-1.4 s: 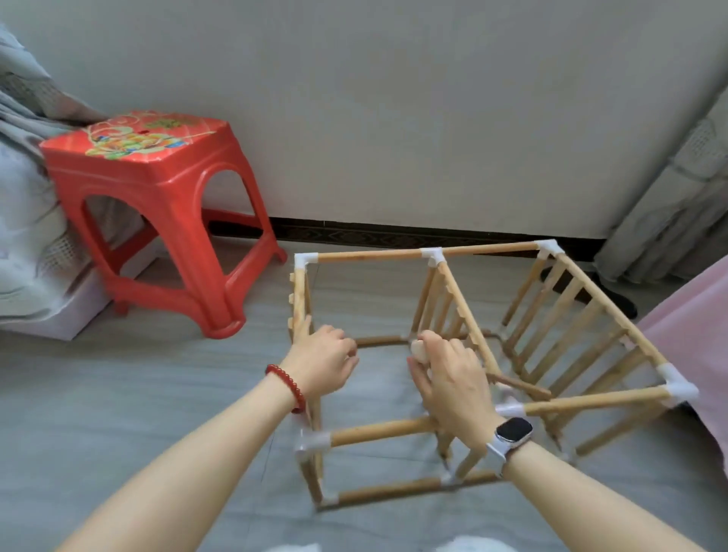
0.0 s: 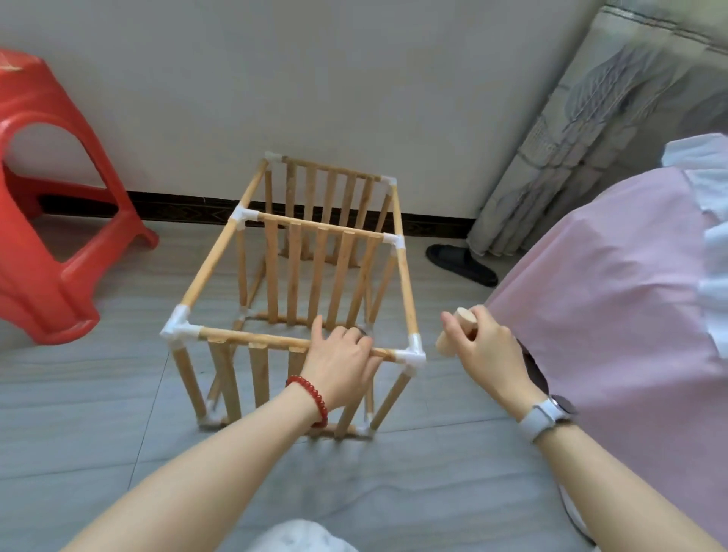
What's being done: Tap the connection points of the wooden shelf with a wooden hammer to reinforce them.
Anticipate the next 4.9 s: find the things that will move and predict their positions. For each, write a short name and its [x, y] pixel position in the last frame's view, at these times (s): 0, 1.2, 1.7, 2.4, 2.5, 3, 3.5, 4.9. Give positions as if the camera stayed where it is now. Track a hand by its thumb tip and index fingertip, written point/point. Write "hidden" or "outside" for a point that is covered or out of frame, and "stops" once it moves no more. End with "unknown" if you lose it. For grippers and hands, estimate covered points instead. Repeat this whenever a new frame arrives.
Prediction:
wooden slatted shelf with white connectors: [309, 285] [313, 284] [317, 284] [334, 297] [338, 299] [321, 296] [318, 289] [318, 287]
small wooden hammer: [483, 344] [463, 317] [418, 342] [442, 349] [438, 362] [507, 353] [494, 354] [486, 357]
left hand: [379, 351]/[370, 345] [344, 359]/[333, 345] [244, 348]/[225, 301] [309, 395]/[323, 360] [311, 391]/[312, 360] [409, 375]/[392, 361] [410, 356]/[403, 352] [405, 351]/[406, 345]
right hand: [444, 314]/[463, 325] [428, 307]/[436, 302] [393, 328]/[398, 318] [423, 336]/[432, 346] [414, 349]/[422, 351] [456, 306]/[468, 308] [463, 317]/[463, 320] [443, 312]/[457, 310]

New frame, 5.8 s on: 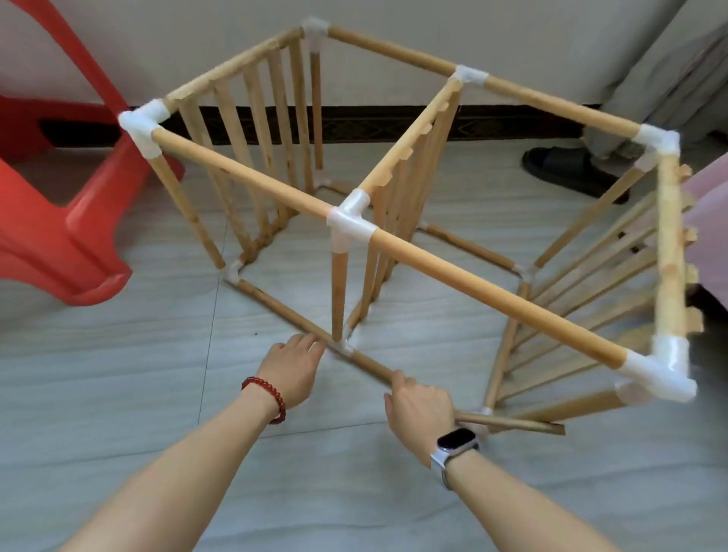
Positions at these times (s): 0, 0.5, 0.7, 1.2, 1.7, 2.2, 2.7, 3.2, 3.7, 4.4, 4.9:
wooden slatted shelf with white connectors: [387, 228] [387, 252] [390, 242] [416, 174] [399, 265] [397, 307] [392, 312] [406, 320] [409, 309] [400, 346] [370, 355]
small wooden hammer: [478, 419] [464, 398] [485, 400] [622, 370] outside outside outside outside outside [647, 442] [628, 290]
left hand: [311, 358]/[328, 327] [316, 345]/[326, 336] [328, 360]/[331, 353] [360, 313]/[358, 307] [354, 299]/[362, 291] [368, 343]/[368, 329] [490, 311]/[452, 294] [487, 313]/[459, 310] [486, 306]/[460, 305] [223, 386]/[245, 358] [196, 397]/[220, 365]
right hand: [396, 434]/[403, 407] [401, 386]/[400, 379] [417, 386]/[412, 380] [492, 352]/[490, 343] [530, 284]/[530, 282] [530, 366]/[550, 361] outside outside outside [449, 305]/[480, 283] [451, 167]/[494, 153]

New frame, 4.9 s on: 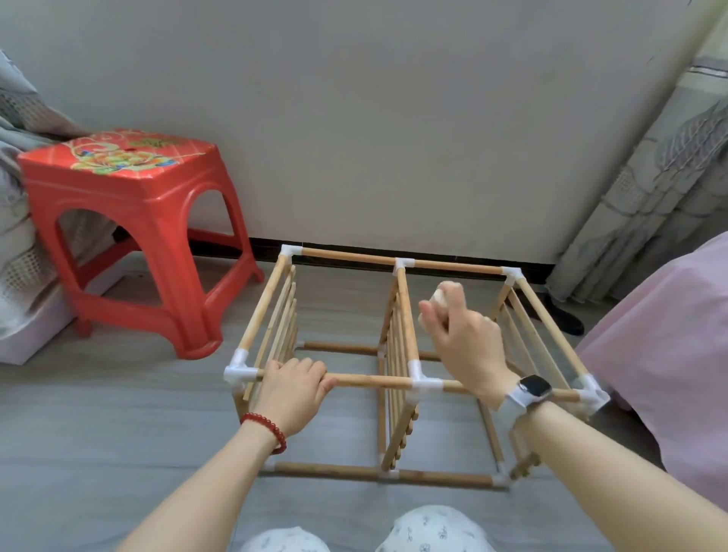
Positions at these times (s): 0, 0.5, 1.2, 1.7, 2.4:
wooden slatted shelf with white connectors: [400, 364] [404, 372] [431, 369] [453, 360] [438, 353]
small wooden hammer: [472, 336] [483, 392] [475, 374] [415, 403] [389, 336]
left hand: [332, 373]/[323, 378] [317, 387]/[312, 384] [322, 409]/[318, 371] [359, 429]/[342, 351] [310, 349]/[305, 329]
right hand: [428, 301]/[441, 299] [416, 363]/[427, 356] [439, 355]/[447, 348] [343, 397]/[360, 378] [346, 319]/[358, 316]

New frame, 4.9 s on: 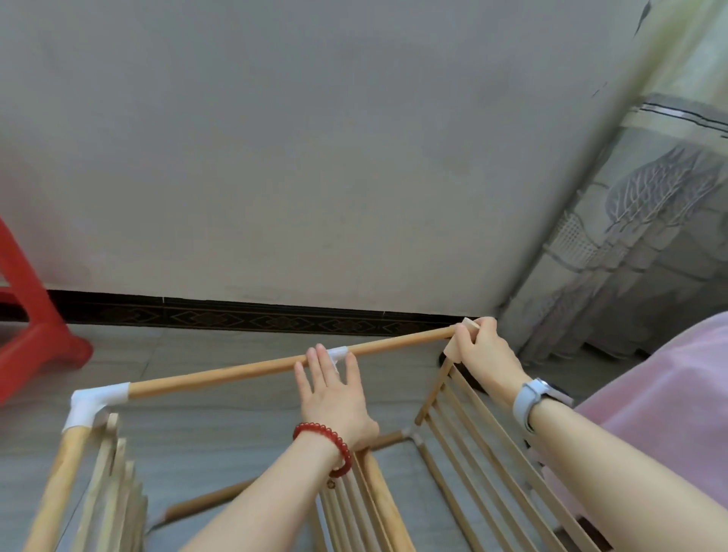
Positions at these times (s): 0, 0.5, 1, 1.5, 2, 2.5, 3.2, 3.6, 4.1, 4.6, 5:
wooden slatted shelf with white connectors: [347, 478] [261, 467] [262, 466] [273, 527] stops
small wooden hammer: [475, 351] [501, 308] [470, 344] [402, 392] [335, 519] outside outside outside outside outside outside
left hand: [351, 415]/[342, 344] [326, 412]/[322, 339] [343, 405]/[323, 335] [358, 353]/[370, 350] [273, 451]/[304, 432] [173, 520]/[218, 547] outside outside outside outside outside
right hand: [459, 324]/[467, 331] [483, 285]/[488, 285] [451, 322]/[460, 327] [376, 365]/[381, 364] [299, 464]/[264, 426] outside outside outside outside outside outside

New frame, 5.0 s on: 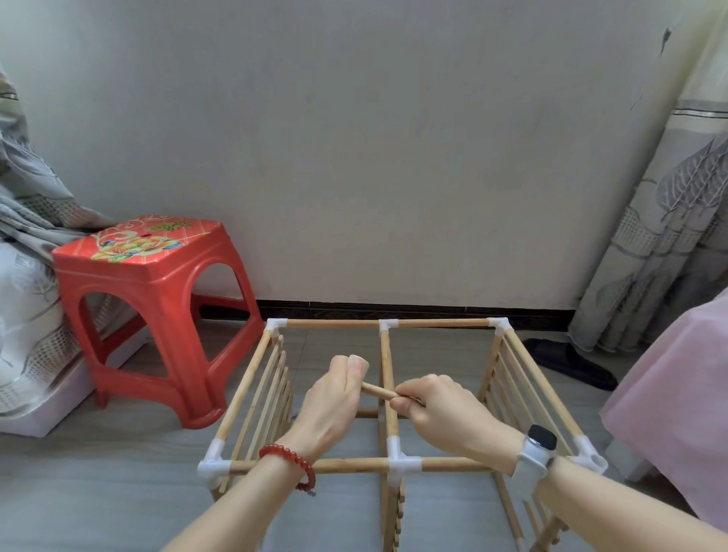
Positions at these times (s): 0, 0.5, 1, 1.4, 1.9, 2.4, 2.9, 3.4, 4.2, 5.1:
wooden slatted shelf with white connectors: [391, 438] [391, 438] [391, 438] [391, 438] [379, 401] [384, 409] [387, 399] [391, 376] [385, 389] [392, 390]
small wooden hammer: [404, 401] [400, 382] [388, 384] [404, 381] [513, 314] [522, 330] [487, 337] [469, 330] [535, 276] [498, 320]
left hand: [358, 352]/[365, 378] [341, 349]/[348, 375] [324, 323]/[333, 355] [354, 320]/[360, 352] [415, 342]/[408, 319] [417, 339]/[402, 307] [422, 330]/[414, 307] [453, 328]/[448, 316] [404, 331]/[398, 315] [403, 331]/[400, 316]
right hand: [390, 388]/[392, 402] [399, 374]/[409, 381] [385, 380]/[384, 386] [401, 380]/[400, 391] [519, 319]/[521, 325] [526, 332]/[525, 340] [494, 341]/[486, 349] [458, 306]/[458, 313] [521, 262]/[529, 257] [470, 309]/[479, 310]

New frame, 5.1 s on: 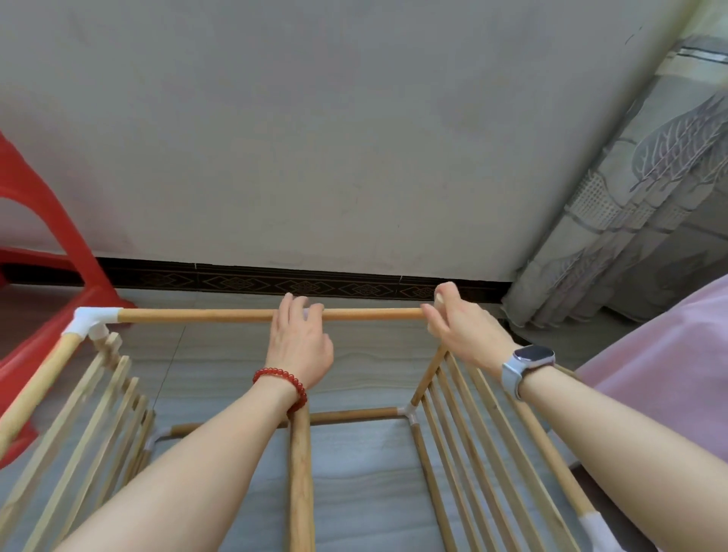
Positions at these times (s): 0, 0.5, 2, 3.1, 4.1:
wooden slatted shelf with white connectors: [300, 432] outside [242, 439] outside [202, 402]
small wooden hammer: [466, 321] outside [393, 498] outside outside
left hand: [322, 331]/[319, 305] outside/[190, 546] [212, 476]/[224, 461] outside outside/[3, 341]
right hand: [428, 302]/[438, 303] outside [284, 440]/[299, 458] outside outside

